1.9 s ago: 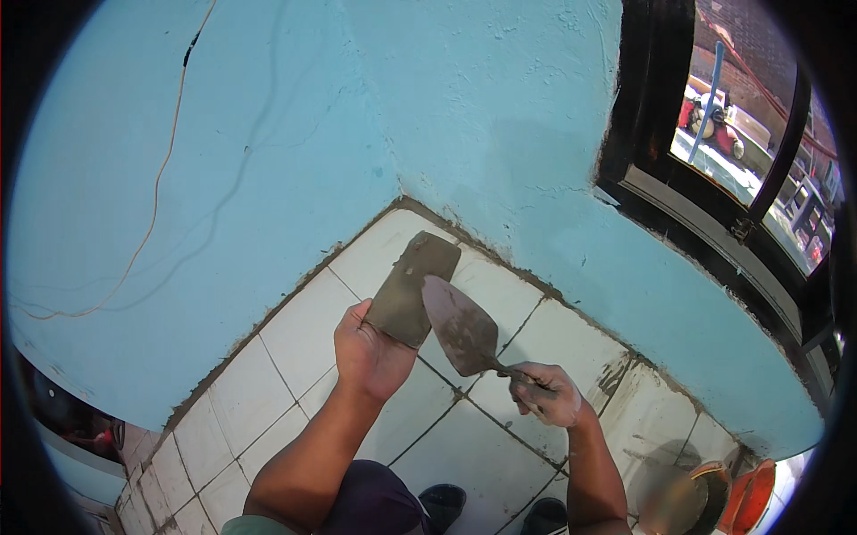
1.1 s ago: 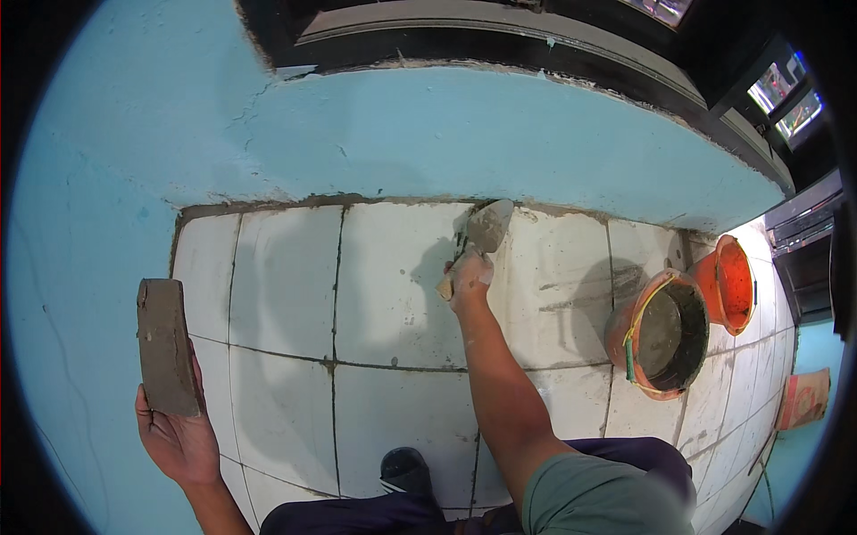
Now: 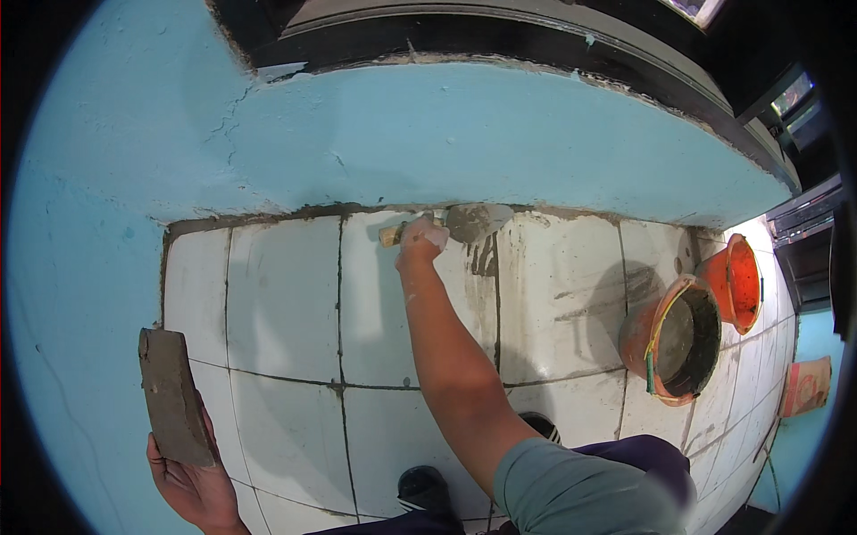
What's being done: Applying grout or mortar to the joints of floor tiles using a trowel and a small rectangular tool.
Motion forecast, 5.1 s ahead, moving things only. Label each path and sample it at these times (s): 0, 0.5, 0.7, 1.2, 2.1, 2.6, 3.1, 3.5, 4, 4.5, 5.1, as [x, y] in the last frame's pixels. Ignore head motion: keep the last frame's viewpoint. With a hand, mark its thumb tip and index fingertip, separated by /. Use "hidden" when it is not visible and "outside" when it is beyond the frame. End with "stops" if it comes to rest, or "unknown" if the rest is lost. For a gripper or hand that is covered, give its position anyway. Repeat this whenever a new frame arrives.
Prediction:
pointed metal trowel with wooden handle: [462, 225] [493, 221] [410, 236] [420, 232] [455, 243] [454, 234] [440, 229] [405, 238] [469, 253] [449, 241] [442, 242]
mortar-coated rectangular tile piece: [173, 397] [190, 382] [154, 419] [157, 416] [163, 409] stops
left hand: [155, 435]/[164, 393] [153, 436]/[162, 397] [145, 446]/[152, 405] unknown
right hand: [425, 219]/[420, 220] [412, 224]/[409, 228] [388, 229]/[386, 232] [385, 225]/[382, 232] [421, 242]/[421, 244] [423, 226]/[426, 236] [405, 224]/[396, 233] [369, 233]/[372, 245] [434, 250]/[433, 259] [408, 242]/[409, 254] [405, 246]/[402, 252]

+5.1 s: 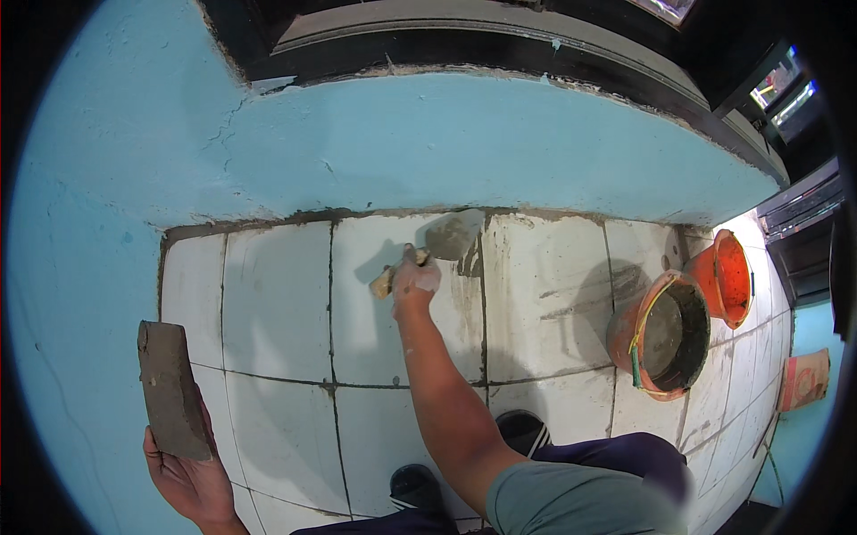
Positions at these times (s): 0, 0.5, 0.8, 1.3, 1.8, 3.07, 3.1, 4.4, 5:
pointed metal trowel with wooden handle: [446, 241] [454, 241] [454, 244] [461, 244] [464, 255] [420, 254] [423, 254] [379, 257] [485, 247]
mortar-coated rectangular tile piece: [171, 391] [171, 390] [171, 390] [170, 391] [171, 388] [174, 393] [173, 394] [148, 419] [158, 404]
right hand: [410, 244]/[407, 250] [417, 241]/[418, 251] [417, 246]/[418, 252] [431, 246]/[430, 256] [428, 261]/[435, 265] [392, 270]/[389, 277] [397, 274]/[395, 282] [393, 326]/[393, 308] [473, 253]/[464, 257]

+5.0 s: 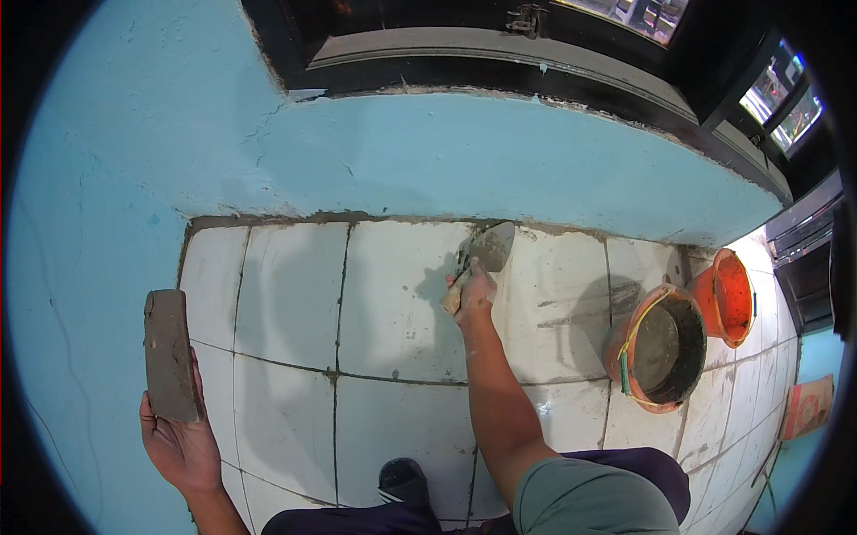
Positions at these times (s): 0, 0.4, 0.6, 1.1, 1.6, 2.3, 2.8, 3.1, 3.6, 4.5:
pointed metal trowel with wooden handle: [486, 254] [475, 247] [466, 243] [452, 238] [420, 239] [377, 302] [758, 293] [729, 317] [732, 341] [468, 258]
mortar-coated rectangular tile piece: [170, 356] [173, 355] [171, 358] [172, 356] [168, 362] [182, 347] [217, 335] [236, 344] [232, 352] [177, 372]
left hand: [149, 392]/[162, 348] [150, 389]/[165, 348] [149, 391]/[163, 352] [153, 388]/[168, 353] [148, 393]/[163, 358] [162, 383]/[170, 359] [183, 361]/[199, 335] [196, 368]/[208, 347] [194, 377]/[214, 350] [146, 413]/[166, 362]
right hand: [474, 259]/[466, 262] [460, 244]/[458, 246] [445, 233]/[442, 239] [426, 223]/[418, 230] [391, 224]/[383, 233] [406, 333]/[411, 324] [769, 320]/[768, 318] [739, 328]/[738, 328] [744, 370]/[745, 369] [457, 267]/[452, 264]

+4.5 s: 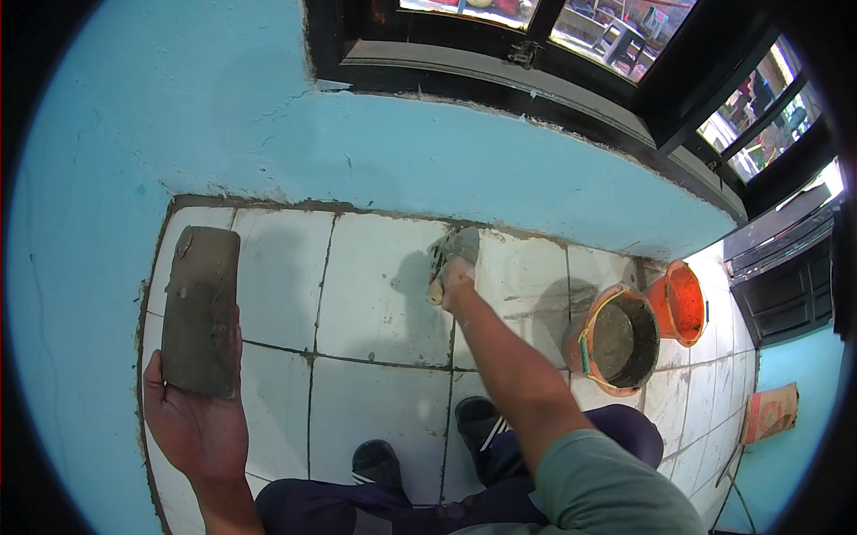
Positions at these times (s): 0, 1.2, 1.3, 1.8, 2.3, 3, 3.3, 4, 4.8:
pointed metal trowel with wooden handle: [459, 253] [503, 234] [384, 249] [465, 255] [457, 253] [456, 250] [457, 250] [452, 252] [436, 255]
mortar-coated rectangular tile piece: [201, 312] [255, 293] [171, 342] [206, 317] [216, 314] [220, 313] [221, 312] [217, 313] [210, 314]
left hand: [159, 352]/[189, 301] [213, 321]/[243, 287] [160, 357]/[184, 322] [173, 347]/[197, 313] [179, 344]/[205, 309] [181, 343]/[208, 304] [182, 344]/[208, 306] [181, 345]/[206, 307] [172, 350]/[192, 311]
right hand: [448, 260]/[444, 258] [478, 225]/[475, 225] [391, 242]/[387, 243] [438, 253]/[436, 254] [428, 254]/[430, 255] [438, 257]/[434, 258] [441, 258]/[438, 261] [442, 259]/[439, 265] [423, 267]/[417, 273]

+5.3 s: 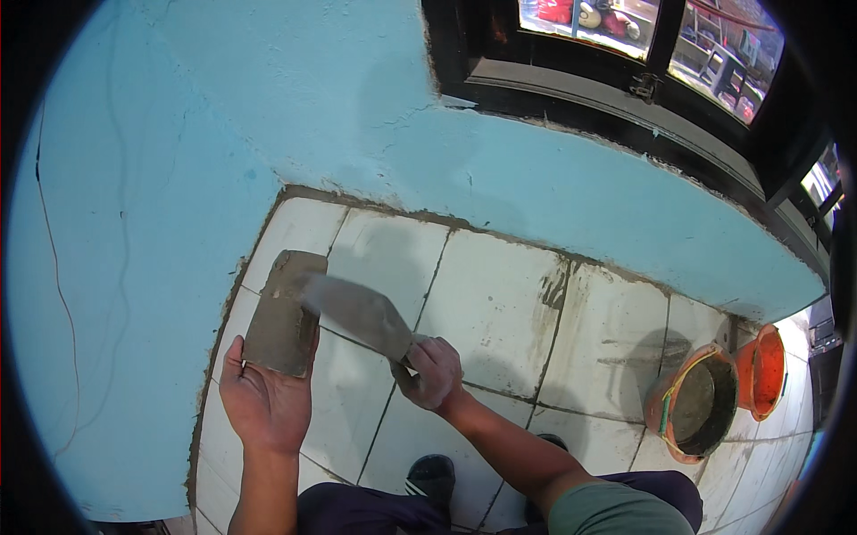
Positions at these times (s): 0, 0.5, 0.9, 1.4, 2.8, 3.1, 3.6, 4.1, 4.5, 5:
pointed metal trowel with wooden handle: [371, 322] [447, 277] [563, 284] [559, 269] [567, 271] [550, 265] [508, 257] [425, 288] [579, 306] [596, 307]
mortar-coated rectangular tile piece: [285, 314] [248, 302] [264, 302] [277, 301] [270, 303] [268, 304] [272, 304] [279, 305] [274, 310] [270, 311]
left hand: [244, 337]/[269, 300] [218, 333]/[243, 294] [229, 331]/[258, 294] [241, 324]/[270, 291] [236, 327]/[264, 294] [240, 325]/[264, 298] [242, 322]/[270, 298] [245, 323]/[272, 296] [237, 330]/[265, 301] [235, 332]/[263, 305]
right hand: [398, 356]/[400, 343] [463, 322]/[463, 301] [548, 290]/[542, 293] [541, 252]/[538, 255] [552, 260]/[541, 262] [534, 248]/[529, 246] [489, 241]/[482, 241] [451, 327]/[455, 314] [602, 350]/[602, 337] [605, 355]/[612, 334]

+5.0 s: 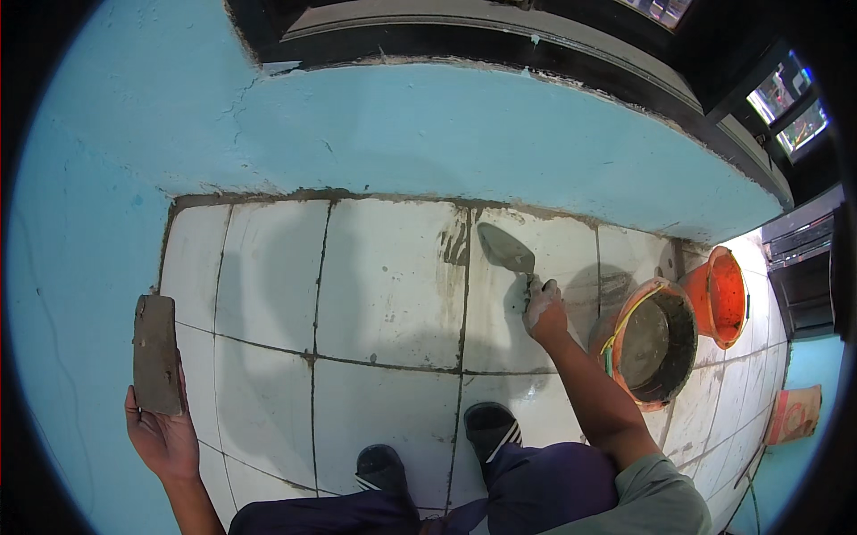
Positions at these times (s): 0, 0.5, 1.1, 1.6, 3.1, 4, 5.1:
pointed metal trowel with wooden handle: [513, 254] [507, 255] [506, 250] [507, 242] [496, 235] [485, 246] [402, 269]
right hand: [533, 305]/[537, 280] [525, 300]/[528, 285] [522, 291]/[526, 282] [521, 288]/[527, 278] [501, 277]/[511, 275] [473, 297]/[481, 291] [413, 314]/[417, 305]

